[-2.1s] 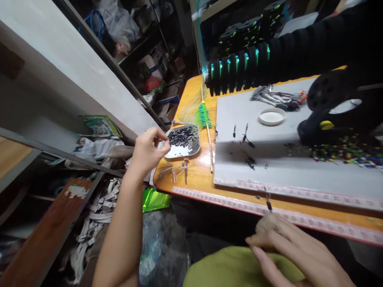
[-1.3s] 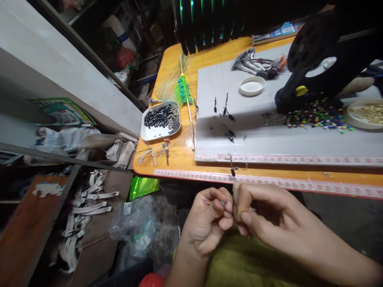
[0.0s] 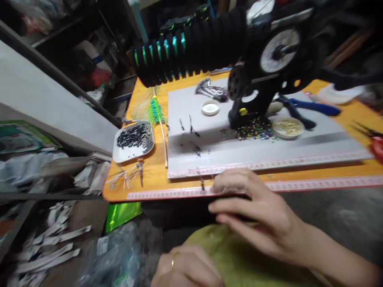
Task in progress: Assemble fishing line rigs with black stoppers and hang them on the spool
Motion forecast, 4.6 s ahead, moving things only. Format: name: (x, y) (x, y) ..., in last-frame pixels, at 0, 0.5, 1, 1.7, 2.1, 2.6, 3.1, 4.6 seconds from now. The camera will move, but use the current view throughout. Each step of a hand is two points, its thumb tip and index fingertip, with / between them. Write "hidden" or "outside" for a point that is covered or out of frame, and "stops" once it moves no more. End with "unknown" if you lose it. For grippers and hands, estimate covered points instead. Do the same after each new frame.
fishing line rig with black sleeve: hidden hidden hidden (197, 183) (197, 183) (196, 185) (197, 184) (203, 193)
small brass swivel: hidden hidden (280, 157) (232, 217) (230, 221) (231, 223) (228, 232) (231, 237)
right hand: (229, 205)/(221, 205) (284, 122)/(280, 125) (285, 160)/(289, 163) (233, 216)/(232, 222) (231, 220)/(231, 227) (235, 222)/(235, 229) (238, 228)/(232, 235) (228, 237)/(236, 226)

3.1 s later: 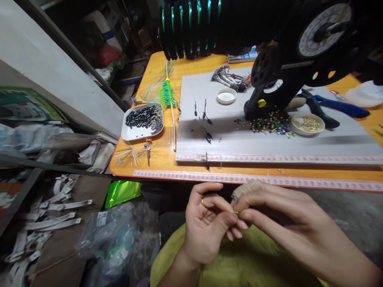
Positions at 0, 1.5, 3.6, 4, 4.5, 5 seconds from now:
fishing line rig with black sleeve: (208, 167) (211, 177) (233, 172) (223, 176) (212, 171) (206, 169)
left hand: (232, 215)/(221, 190) (235, 222)/(228, 211) (239, 194)/(262, 182) (246, 198)/(248, 200) (237, 193)/(235, 199) (230, 190)/(228, 196)
right hand: (245, 211)/(239, 216) (234, 218)/(242, 210) (274, 201)/(277, 198) (261, 194)/(273, 174) (260, 194)/(267, 195) (255, 198)/(258, 206)

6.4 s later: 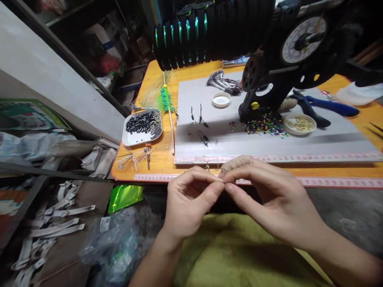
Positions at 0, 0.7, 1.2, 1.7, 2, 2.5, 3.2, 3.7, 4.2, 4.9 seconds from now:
fishing line rig with black sleeve: (208, 168) (217, 168) (210, 165) (216, 165) (218, 166) (216, 166) (210, 180) stops
small brass swivel: hidden hidden (226, 181) (221, 180) (221, 184) (221, 179) (225, 190) stops
left hand: (225, 183)/(225, 187) (226, 183)/(224, 184) (222, 181)/(223, 184) (223, 178)/(217, 182) (224, 180)/(216, 186) (223, 175)/(217, 180) (220, 193)/(218, 197) (220, 190)/(218, 193) (223, 193)/(221, 194) (221, 194)/(220, 196)
right hand: (229, 185)/(224, 187) (232, 183)/(231, 189) (231, 180)/(227, 184) (227, 179)/(223, 182) (228, 184)/(222, 187) (228, 180)/(224, 179) (234, 189)/(232, 193) (236, 190)/(231, 192) (233, 191)/(225, 191) (237, 177)/(236, 183)

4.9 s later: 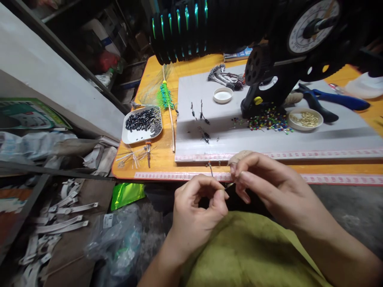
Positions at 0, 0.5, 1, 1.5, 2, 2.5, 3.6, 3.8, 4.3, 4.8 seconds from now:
fishing line rig with black sleeve: (212, 176) (211, 176) (204, 171) (204, 167) (215, 169) (218, 170) (214, 163) (211, 163) (207, 169) (205, 170)
small brass swivel: (226, 188) (223, 188) hidden hidden hidden hidden (223, 180) (220, 178) (224, 181) (228, 182)
left hand: (222, 191)/(222, 194) (221, 189)/(220, 194) (214, 187)/(222, 189) (214, 184)/(221, 188) (227, 187)/(231, 187) (225, 185)/(223, 188) (226, 182)/(218, 184) (223, 178)/(217, 182) (219, 186)/(220, 186) (224, 187)/(230, 187)
right hand: (239, 174)/(238, 181) (239, 191)/(230, 178) (250, 185)/(241, 185) (245, 191)/(231, 187) (241, 189)/(232, 186) (232, 186)/(225, 185) (228, 181)/(218, 177) (229, 180)/(220, 179) (233, 180)/(230, 183) (235, 182)/(233, 187)

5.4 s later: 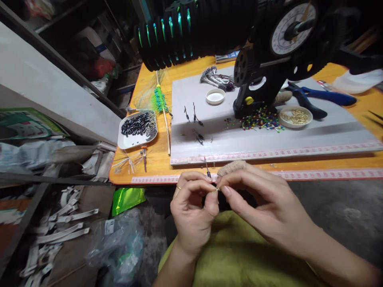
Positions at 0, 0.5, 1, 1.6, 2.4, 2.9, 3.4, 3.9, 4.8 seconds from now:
fishing line rig with black sleeve: (209, 174) (206, 176) (206, 174) (225, 159) (218, 164) (230, 161) (237, 160) (240, 160) (236, 163)
small brass swivel: (217, 189) (225, 194) (225, 188) hidden hidden hidden hidden hidden hidden
left hand: (217, 189)/(216, 191) (226, 193)/(224, 196) (227, 191)/(222, 191) (220, 184)/(232, 175) (220, 177)/(224, 178) (221, 176)/(226, 177) (221, 176)/(227, 177) (223, 176)/(228, 178) (224, 186)/(232, 179)
right hand: (226, 188)/(221, 192) (229, 192)/(226, 193) (238, 188)/(227, 190) (242, 177)/(242, 181) (244, 178)/(244, 178) (254, 176)/(252, 177) (261, 177)/(258, 177) (259, 178)/(258, 177) (265, 184)/(264, 185)

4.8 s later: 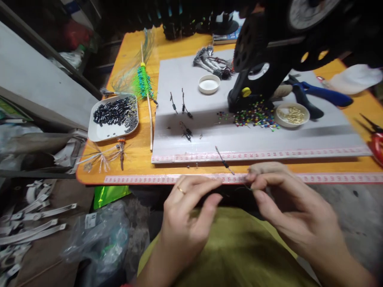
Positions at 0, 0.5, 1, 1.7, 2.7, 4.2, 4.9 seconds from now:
fishing line rig with black sleeve: (226, 164) (202, 183) (204, 181) (198, 181) (204, 175) (212, 185) (210, 188)
red-handled scissors: (376, 139) (376, 139) (376, 139) (376, 139) (376, 139) hidden (266, 266)
left hand: (211, 192)/(219, 183) (234, 190)/(235, 194) (225, 197)/(230, 190) (218, 198)/(228, 195) (207, 205)/(214, 211) (221, 199)/(231, 207) (217, 205)/(226, 209)
right hand: (254, 189)/(254, 192) (246, 214)/(244, 221) (241, 220)/(242, 229) (237, 215)/(239, 225) (239, 214)/(239, 220) unknown

